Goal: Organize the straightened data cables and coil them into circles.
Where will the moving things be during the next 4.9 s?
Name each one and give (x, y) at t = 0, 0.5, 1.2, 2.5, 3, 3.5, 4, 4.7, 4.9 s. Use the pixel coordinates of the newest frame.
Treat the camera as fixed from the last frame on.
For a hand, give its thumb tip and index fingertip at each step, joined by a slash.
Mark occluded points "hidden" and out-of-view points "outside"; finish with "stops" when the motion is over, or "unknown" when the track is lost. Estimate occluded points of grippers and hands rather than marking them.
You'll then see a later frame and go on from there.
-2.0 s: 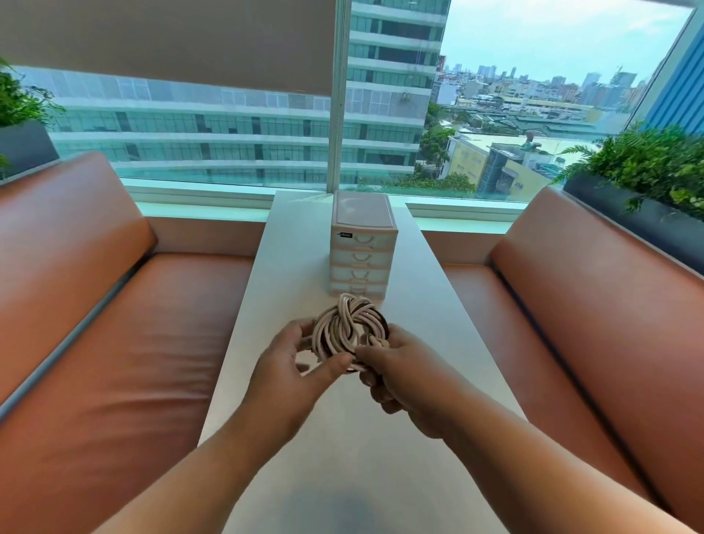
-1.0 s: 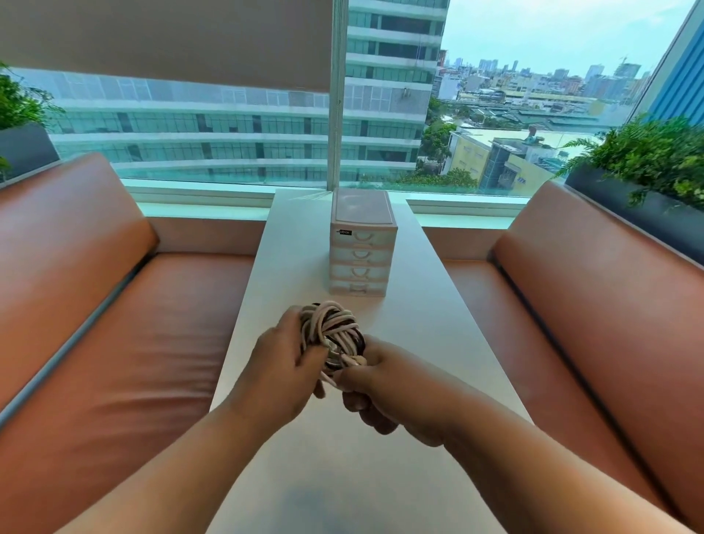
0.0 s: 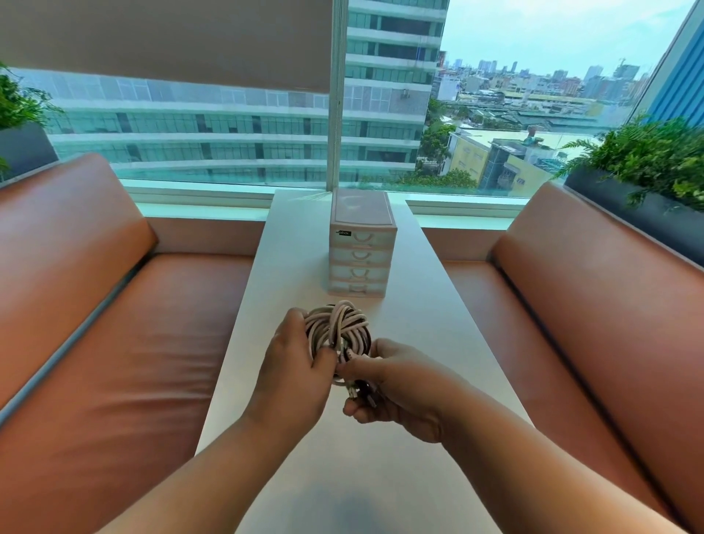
coiled bundle of data cables: (339, 335) (347, 339) (337, 355) (340, 362) (330, 382) (340, 364) (342, 383) (347, 386) (345, 410)
left hand: (321, 338)/(320, 323) (329, 340)/(328, 328) (335, 355)/(348, 336) (351, 336)/(360, 347) (328, 327)/(346, 374) (362, 348)/(342, 354) (356, 397)/(341, 374) (352, 382)/(344, 368) (360, 375)/(346, 400)
right hand: (332, 371)/(340, 367) (342, 391)/(335, 387) (370, 401)/(367, 381) (335, 384)/(363, 395) (317, 409)/(334, 428) (342, 396)/(340, 395) (351, 397)/(360, 400) (353, 398)/(372, 411) (354, 394)/(369, 402)

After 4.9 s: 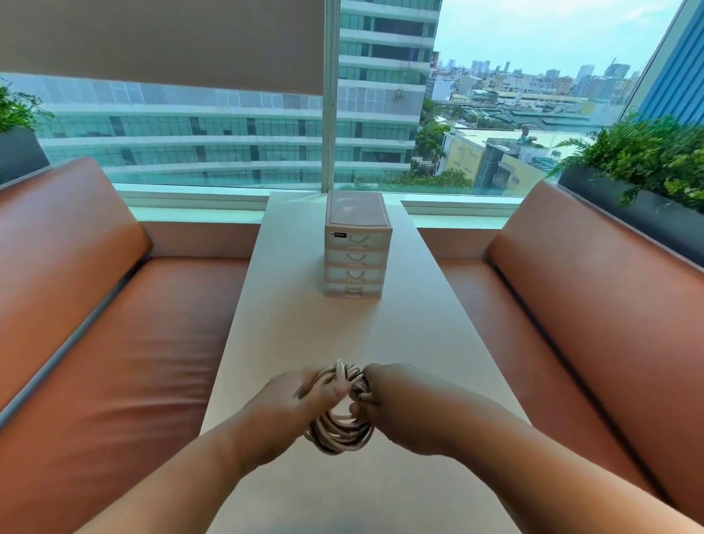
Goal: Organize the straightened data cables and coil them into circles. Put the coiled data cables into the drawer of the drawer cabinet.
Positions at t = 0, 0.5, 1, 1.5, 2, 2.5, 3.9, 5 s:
coiled bundle of data cables: (341, 413) (346, 420) (346, 407) (349, 421) (345, 450) (327, 455) (359, 360) (330, 317)
left hand: (355, 378)/(342, 403) (349, 396)/(353, 412) (340, 386)/(350, 392) (343, 406)/(343, 417) (365, 414)/(357, 433) (348, 419)/(352, 434) (356, 334)/(354, 364) (328, 305)/(333, 314)
right hand: (350, 397)/(365, 405) (338, 410)/(368, 408) (342, 378)/(370, 403) (348, 397)/(378, 410) (344, 425)/(369, 423) (333, 428)/(339, 423) (362, 344)/(366, 354) (351, 294)/(354, 274)

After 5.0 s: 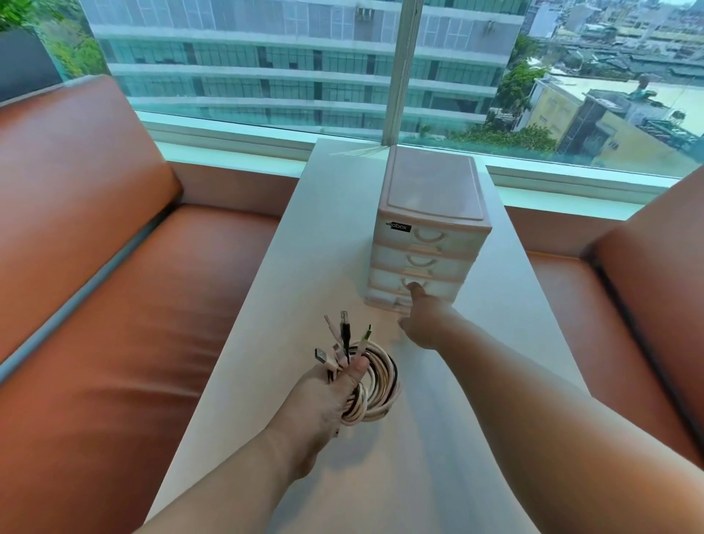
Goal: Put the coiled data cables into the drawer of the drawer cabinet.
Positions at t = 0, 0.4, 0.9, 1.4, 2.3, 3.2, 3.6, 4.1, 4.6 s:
coiled bundle of data cables: (364, 377) (380, 332) (390, 313) (423, 304) (421, 303) (417, 308) (412, 309) (419, 308) (422, 306)
translucent plastic drawer: (412, 286) (413, 296) (421, 312) (432, 320) stops
left hand: (363, 356)/(370, 371) (368, 309)/(371, 338) (363, 290)/(375, 317) (405, 272)/(408, 311) (406, 288)/(398, 293) (393, 308)/(400, 305) (392, 307)/(399, 298) (409, 290)/(416, 279) (399, 275)/(401, 273)
right hand: (402, 316)/(412, 282) (412, 319)/(409, 300) (413, 357)/(408, 334) (424, 321)/(433, 287) (419, 321)/(416, 317) (421, 317)/(419, 315) (423, 317)/(420, 315) (434, 305)/(433, 303) (432, 315)/(432, 299)

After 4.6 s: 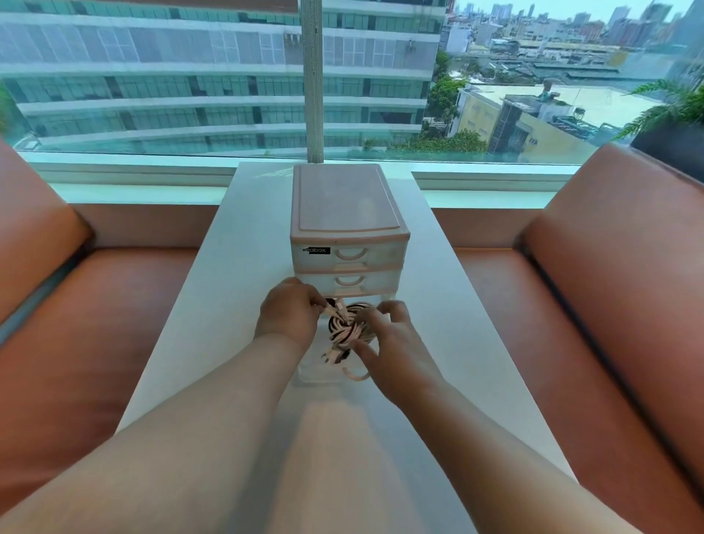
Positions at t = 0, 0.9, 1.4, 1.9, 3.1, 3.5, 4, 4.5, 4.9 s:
coiled bundle of data cables: (345, 328) (346, 332) (339, 334) (337, 337) (337, 319) (337, 316) (336, 311) (334, 307) (331, 300)
translucent plastic drawer: (343, 345) (343, 345) (347, 344) (346, 342) (343, 326) (341, 322) (339, 321) (337, 319) (336, 311)
left hand: (319, 298)/(321, 295) (327, 223)/(325, 200) (348, 246)/(334, 206) (344, 245)/(337, 204) (332, 234)/(336, 206) (331, 235)/(336, 205) (328, 235)/(332, 210) (326, 234)/(332, 205) (327, 235)/(329, 212)
right hand: (353, 337)/(352, 320) (325, 362)/(340, 308) (336, 367)/(337, 304) (342, 369)/(334, 300) (341, 344)/(332, 288) (337, 340)/(330, 294) (336, 332)/(333, 309) (333, 332)/(333, 308) (337, 315)/(336, 300)

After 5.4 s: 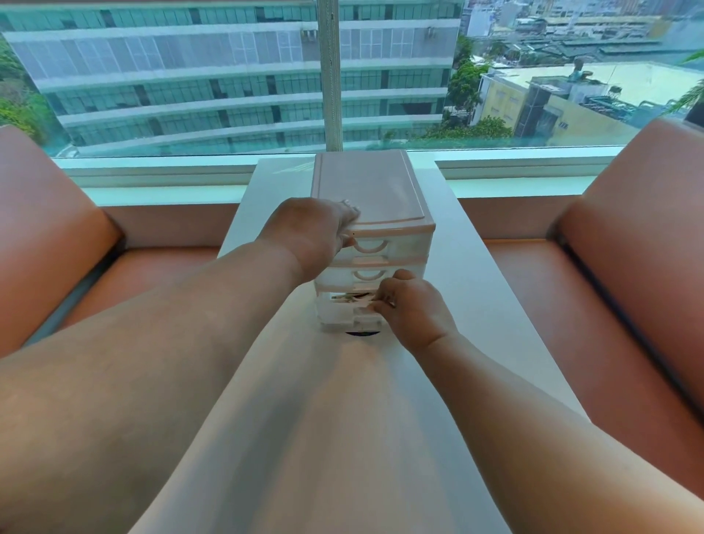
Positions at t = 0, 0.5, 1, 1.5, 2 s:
right hand: (374, 297)/(379, 297) (387, 342)/(383, 307) (401, 350)/(384, 291) (401, 303)/(433, 277) (403, 299)/(409, 283)

